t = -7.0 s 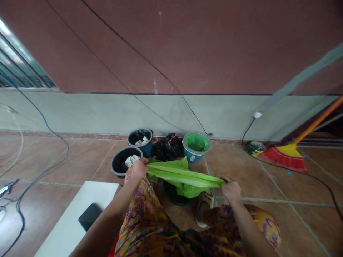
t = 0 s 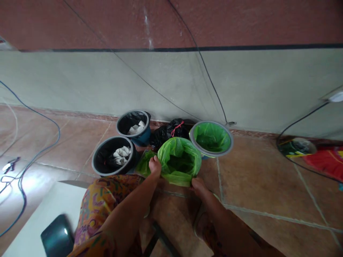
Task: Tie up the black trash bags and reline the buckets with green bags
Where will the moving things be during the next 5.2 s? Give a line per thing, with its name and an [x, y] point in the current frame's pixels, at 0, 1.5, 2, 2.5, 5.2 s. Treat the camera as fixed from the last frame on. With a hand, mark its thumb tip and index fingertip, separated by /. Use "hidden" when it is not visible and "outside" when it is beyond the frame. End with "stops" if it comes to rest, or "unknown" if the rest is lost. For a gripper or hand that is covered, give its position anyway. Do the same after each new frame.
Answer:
green trash bag: [180, 161] [179, 160] [176, 160] [173, 159] [176, 158]
teal bucket: [180, 171] [179, 168] [176, 167] [173, 166] [176, 163]
left hand: [155, 156]/[158, 161] [157, 161]/[151, 160] unknown

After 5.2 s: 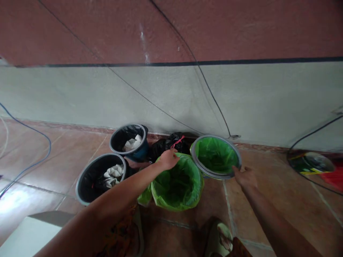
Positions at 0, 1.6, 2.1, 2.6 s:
gray bucket rim ring: [216, 156] [179, 178] [178, 180] [176, 180]
left hand: [177, 158]/[176, 153] [156, 185]/[156, 188] unknown
right hand: [233, 166]/[244, 168] [202, 181]/[207, 181] [197, 186]/[199, 186] [196, 182]/[200, 174]

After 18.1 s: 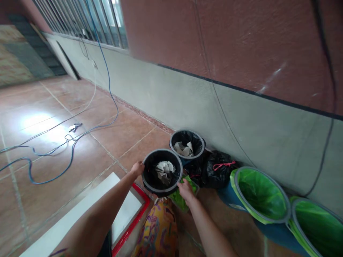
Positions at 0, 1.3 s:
large bucket with black liner and paper trash: [162, 173] outside
left hand: [145, 168]/[145, 165] [204, 229]/[206, 228]
right hand: [177, 182]/[178, 178] outside

